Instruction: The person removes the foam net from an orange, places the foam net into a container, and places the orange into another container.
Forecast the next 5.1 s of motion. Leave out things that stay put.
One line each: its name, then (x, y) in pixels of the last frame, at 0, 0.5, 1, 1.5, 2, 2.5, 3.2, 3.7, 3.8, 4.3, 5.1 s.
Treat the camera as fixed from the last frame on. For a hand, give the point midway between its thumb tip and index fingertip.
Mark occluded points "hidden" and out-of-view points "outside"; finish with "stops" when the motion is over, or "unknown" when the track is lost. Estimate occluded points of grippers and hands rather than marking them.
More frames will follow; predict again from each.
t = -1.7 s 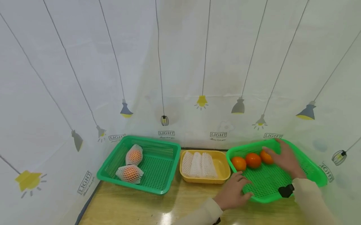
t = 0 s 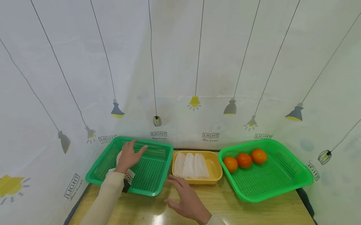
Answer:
orange: (126, 157) (126, 157) (126, 156) (125, 156) (129, 151) (136, 152) (158, 154) (172, 160) (176, 163) (191, 187) (190, 202)
white foam net: (119, 158) (119, 158) (128, 155) (128, 156) (131, 154) (137, 154) (159, 156) (173, 160) (177, 164) (192, 187) (190, 201)
left hand: (144, 141) (135, 145) (130, 151) (129, 151) (132, 148) (140, 147) (160, 148) (173, 154) (176, 158) (191, 180) (192, 192)
right hand: (167, 185) (153, 192) (153, 191) (153, 189) (153, 190) (153, 190) (155, 189) (183, 177) (189, 175) (199, 177) (191, 191)

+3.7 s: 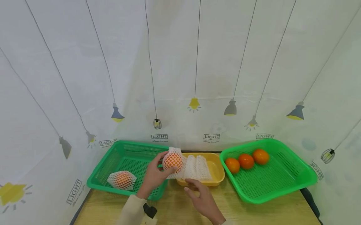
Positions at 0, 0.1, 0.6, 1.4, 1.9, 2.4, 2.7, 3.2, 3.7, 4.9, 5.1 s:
orange: (173, 162) (177, 166) (193, 189) (193, 205) (194, 210) (195, 212) (194, 212) (193, 210) (194, 212) stops
white foam net: (173, 162) (177, 166) (193, 190) (192, 204) (193, 208) stops
left hand: (174, 157) (177, 160) (192, 183) (194, 194) (196, 197) (196, 197) (195, 195) (196, 196) (197, 197) (197, 194) (196, 193)
right hand: (184, 179) (191, 177) (201, 179) (194, 193) stops

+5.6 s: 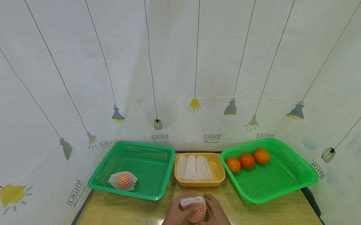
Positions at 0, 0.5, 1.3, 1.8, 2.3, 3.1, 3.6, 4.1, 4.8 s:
orange: (196, 212) (196, 211) (196, 211) (196, 209) (196, 207) (197, 207) (197, 207) (198, 207) (201, 204)
white foam net: (195, 208) (195, 207) (195, 205) (191, 193) (191, 178) (201, 164) (206, 163) (208, 167) (208, 166)
left hand: (196, 195) (196, 196) (194, 194) (191, 183) (189, 168) (200, 150) (208, 156) (209, 164) (210, 155)

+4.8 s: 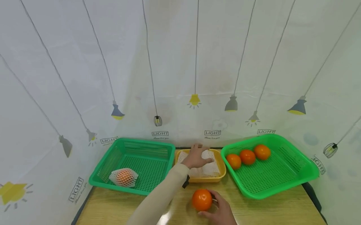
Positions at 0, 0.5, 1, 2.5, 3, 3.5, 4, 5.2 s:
orange: (202, 200) (217, 185) (238, 163) (283, 151) (279, 158) (279, 158) (278, 155) hidden
left hand: (210, 152) (210, 153) (227, 172) (250, 193) stops
right hand: (202, 195) (215, 181) (236, 160) (279, 150) (275, 157) (274, 156) (275, 149) (257, 137)

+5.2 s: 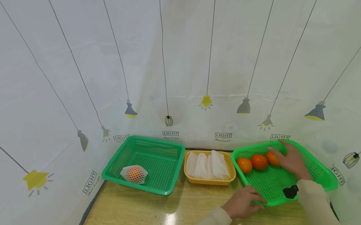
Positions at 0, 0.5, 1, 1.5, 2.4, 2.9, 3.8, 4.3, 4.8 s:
orange in white foam net: (134, 174) (134, 174) (134, 174) (134, 174) (134, 174) (135, 174) (137, 175) (146, 166) (158, 160)
left hand: (262, 201) (245, 187) (212, 164) (188, 153) (164, 150) (148, 167) (144, 171) (153, 162) (165, 156)
right hand: (270, 142) (253, 146) (234, 154) (212, 161) (175, 185) (165, 190) stops

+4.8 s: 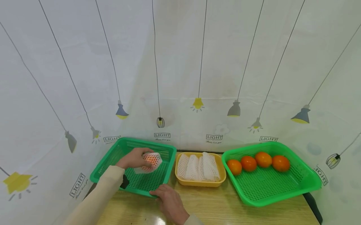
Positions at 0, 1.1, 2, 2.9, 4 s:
orange in white foam net: (149, 162) (173, 168) (191, 189) (195, 201) (194, 204)
left hand: (156, 157) (177, 160) (190, 179) (197, 193) (198, 191)
right hand: (155, 191) (174, 192) (202, 181) (197, 190) (195, 191)

